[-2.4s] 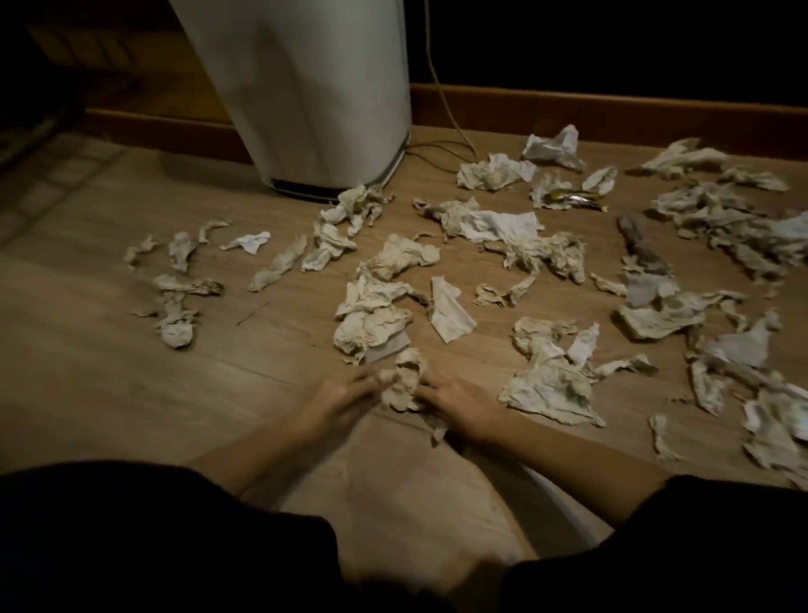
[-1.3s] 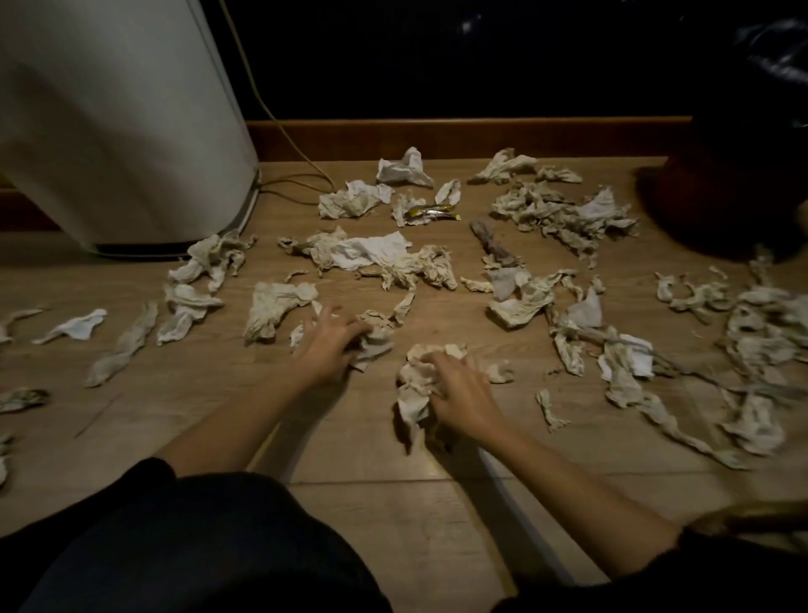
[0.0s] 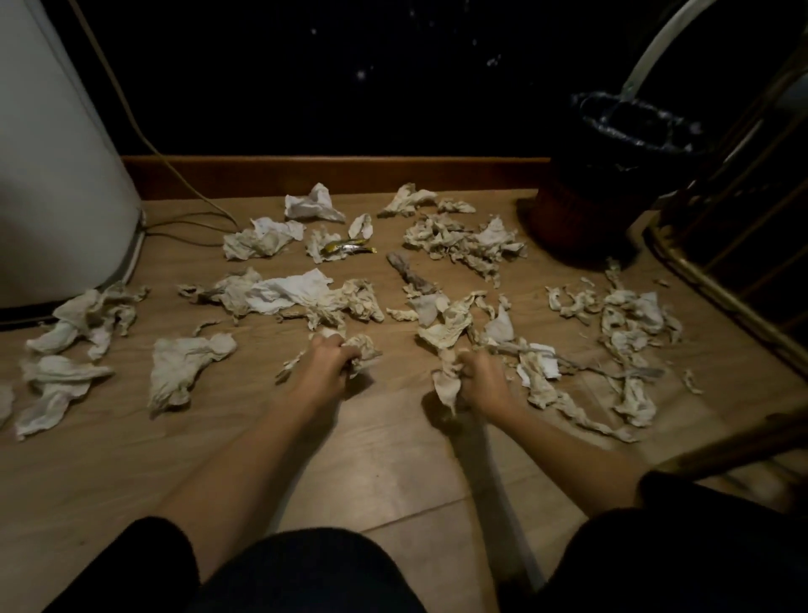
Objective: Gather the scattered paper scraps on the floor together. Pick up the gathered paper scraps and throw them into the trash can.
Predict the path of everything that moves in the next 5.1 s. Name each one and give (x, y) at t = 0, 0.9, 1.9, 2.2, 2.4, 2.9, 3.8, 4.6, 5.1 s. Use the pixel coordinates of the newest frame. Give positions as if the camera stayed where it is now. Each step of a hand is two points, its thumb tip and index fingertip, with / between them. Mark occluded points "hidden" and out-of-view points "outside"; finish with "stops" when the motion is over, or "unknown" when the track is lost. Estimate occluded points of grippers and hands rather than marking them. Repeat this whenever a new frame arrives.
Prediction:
bunch of crumpled paper scraps: (398, 367) (390, 305) (611, 101) (668, 71) (625, 139) hidden hidden hidden hidden
bunch of white and beige paper scraps: (540, 367) (540, 367) (540, 367) (540, 367) (540, 367) (540, 367) (512, 330) (531, 372) (482, 301)
left hand: (349, 366)/(358, 355) (356, 321)/(370, 292) (589, 98)/(607, 76) (652, 88)/(679, 47) (627, 124)/(640, 105) (561, 208)/(575, 204) (473, 316)/(481, 317) (492, 354)/(502, 359) (467, 339)/(458, 312)
right hand: (470, 375)/(458, 368) (425, 319)/(412, 300) (638, 120)/(631, 102) (677, 86)/(691, 65) (635, 136)/(647, 122) (620, 221)/(618, 215) (551, 334)/(548, 323) (560, 409)/(553, 389) (490, 296)/(495, 288)

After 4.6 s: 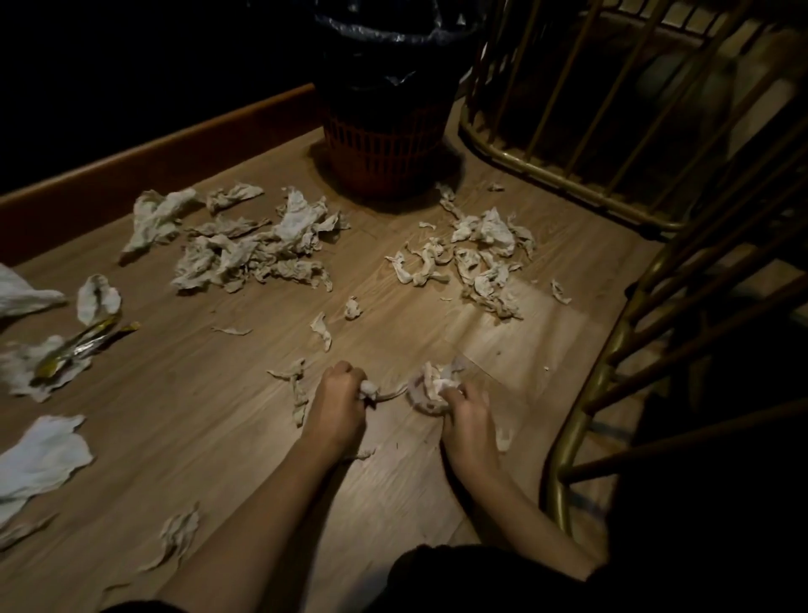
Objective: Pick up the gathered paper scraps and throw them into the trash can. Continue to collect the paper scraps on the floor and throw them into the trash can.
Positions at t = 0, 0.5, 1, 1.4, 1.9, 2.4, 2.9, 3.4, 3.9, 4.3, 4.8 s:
bunch of white and beige paper scraps: (410, 388) (325, 331) (357, 368) (315, 382) (146, 436) (145, 428) (181, 300) (229, 93) (381, 54) hidden hidden
left hand: (356, 399)/(371, 399) (318, 397)/(291, 363) (363, 443)/(348, 416) (260, 463)/(264, 459) (79, 572)/(89, 561) outside outside (165, 24)/(166, 16) outside outside outside
right hand: (457, 414)/(441, 393) (323, 319)/(325, 301) (367, 358)/(347, 355) (323, 370)/(304, 365) (101, 439)/(75, 447) (38, 509)/(14, 511) (72, 321)/(68, 312) (218, 2)/outside outside outside outside

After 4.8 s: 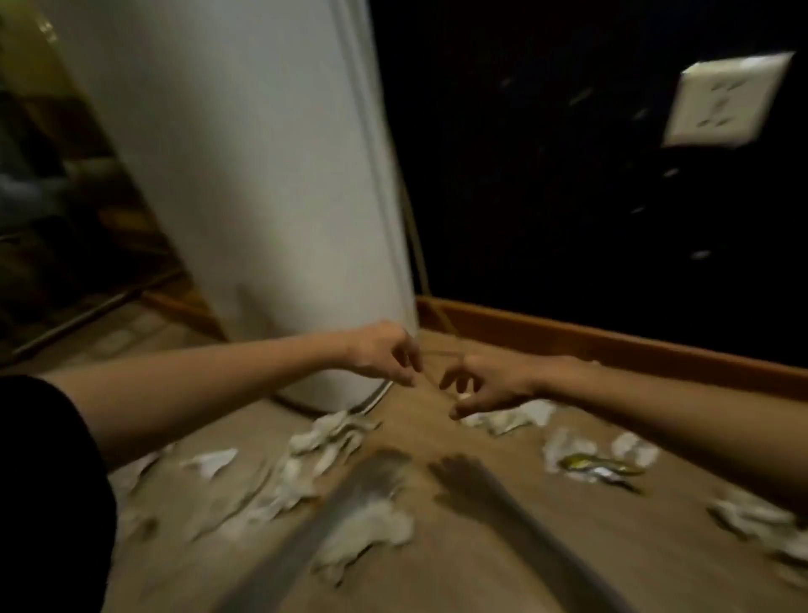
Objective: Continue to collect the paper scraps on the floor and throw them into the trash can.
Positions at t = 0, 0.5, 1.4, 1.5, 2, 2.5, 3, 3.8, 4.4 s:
bunch of torn tissue scraps: (309, 461) (202, 511) (159, 478) (128, 469) (122, 517) (216, 488) (243, 525) (311, 480) (272, 476)
left hand: (417, 384)/(419, 372) (135, 525)/(151, 487) (108, 467)/(120, 459) (71, 460)/(84, 453) (95, 473)/(103, 469) (51, 530)/(68, 528) (84, 595)/(92, 593) (157, 536)/(161, 528) (149, 557)/(142, 567)
right hand: (447, 414)/(441, 385) (220, 514)/(227, 490) (175, 470)/(165, 472) (130, 487)/(121, 490) (75, 577)/(73, 569) (195, 492)/(184, 489) (222, 550)/(215, 522) (285, 522)/(283, 507) (254, 497)/(253, 494)

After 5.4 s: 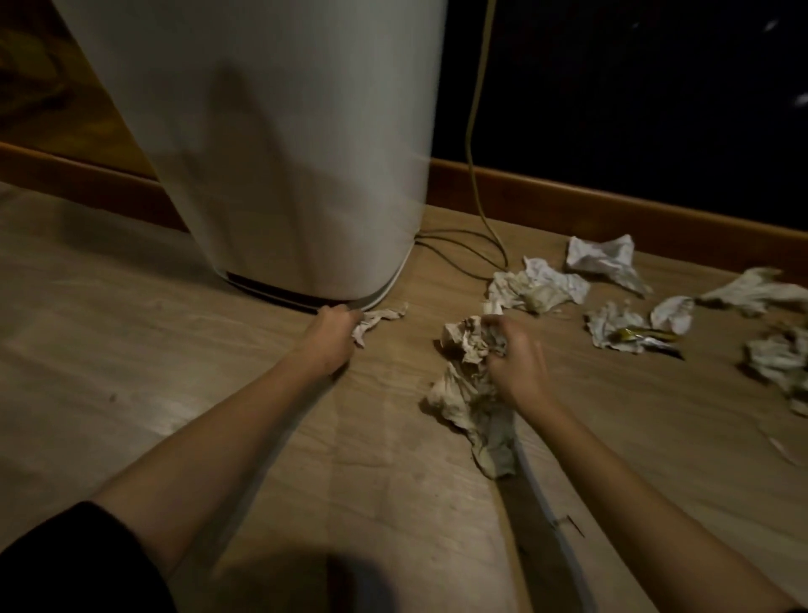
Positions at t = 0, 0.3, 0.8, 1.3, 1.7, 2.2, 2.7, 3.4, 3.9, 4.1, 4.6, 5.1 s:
bunch of torn tissue scraps: (470, 348) (458, 383) (438, 440) outside (318, 591) (368, 427) (694, 254) outside hidden hidden hidden hidden
left hand: (355, 337)/(360, 316) (345, 347)/(341, 344) (291, 479)/(286, 471) (153, 588)/(149, 559) outside (231, 542)/(224, 531) (665, 229)/(662, 230) outside unknown
right hand: (494, 353)/(484, 316) (458, 389)/(460, 350) (457, 467)/(431, 434) outside (373, 589)/(336, 603) (397, 445)/(376, 436) (734, 279)/(709, 254) outside outside outside outside outside

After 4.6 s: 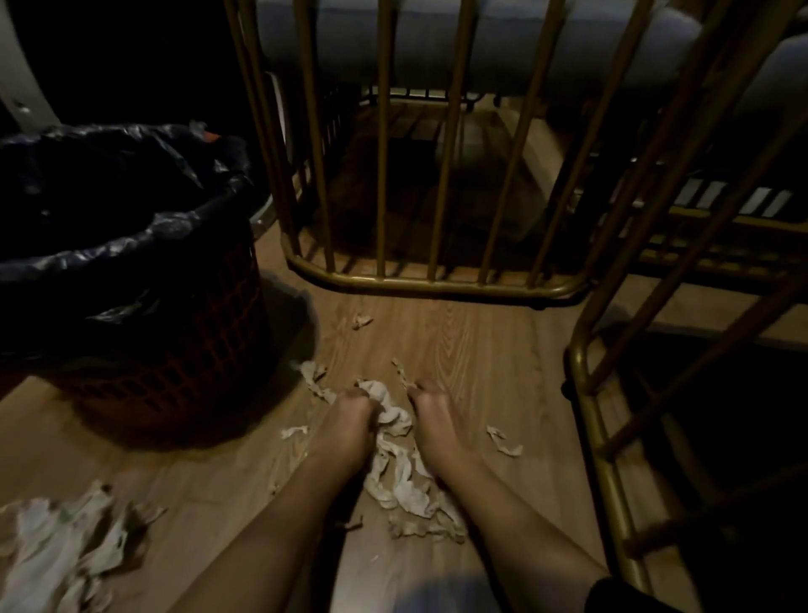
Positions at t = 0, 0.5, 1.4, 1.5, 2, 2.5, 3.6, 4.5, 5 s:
bunch of shredded paper strips: (398, 449) (398, 512) outside outside hidden hidden hidden hidden hidden
small wad of paper bits: hidden hidden hidden (341, 511) (341, 511) (341, 511) (354, 540) (388, 532) (292, 525)
left hand: (373, 419)/(386, 415) (348, 508)/(345, 459) (244, 533)/(271, 511) (218, 491)/(249, 458) (42, 150)/(24, 87) (255, 299)/(280, 281) (345, 554)/(351, 553) (370, 559)/(371, 565) (278, 561)/(277, 558)
right hand: (412, 408)/(406, 394) (494, 460)/(479, 442) (359, 493)/(331, 487) (338, 435)/(313, 430) (31, 132)/(39, 96) (303, 222)/(281, 213) (417, 490)/(402, 476) outside/(519, 601) (370, 500)/(359, 497)

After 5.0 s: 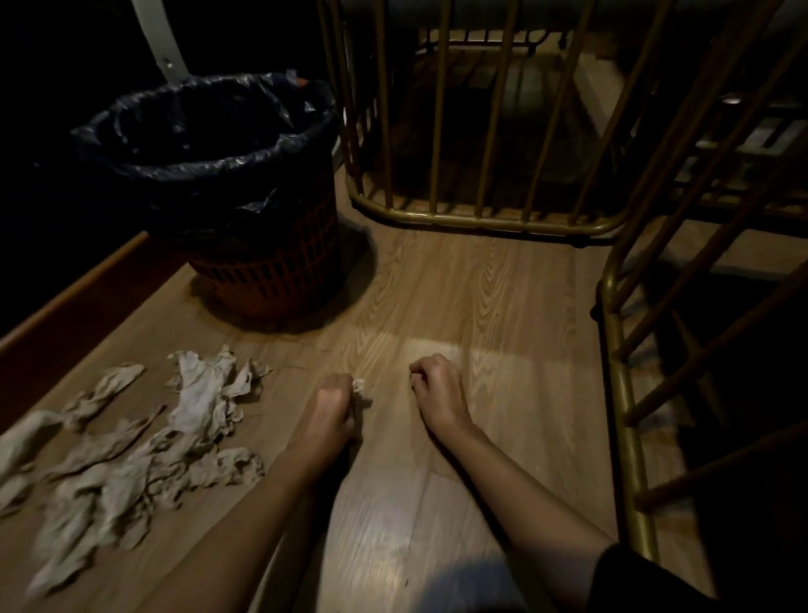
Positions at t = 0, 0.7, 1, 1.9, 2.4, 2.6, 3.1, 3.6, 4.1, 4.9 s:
small wad of paper bits: (359, 391) (229, 119) hidden hidden hidden hidden hidden hidden hidden hidden
bunch of crumpled beige tissues: (164, 449) (164, 449) (164, 449) (136, 451) (122, 472) (127, 480) (147, 493) (13, 441) (50, 441) (38, 321)
left hand: (352, 402)/(351, 399) (214, 113)/(213, 125) (195, 156)/(210, 143) (124, 511)/(83, 429) (76, 506)/(79, 500) (41, 513)/(48, 499) (131, 530)/(148, 517) outside (6, 499)/(27, 484) (21, 350)/(28, 331)
right hand: (418, 373)/(410, 371) (294, 132)/(288, 131) (213, 151)/(218, 155) (183, 444)/(178, 428) (201, 408)/(181, 416) (217, 459)/(182, 420) (198, 467)/(184, 475) (85, 414)/(70, 409) (130, 394)/(109, 383) (120, 322)/(102, 317)

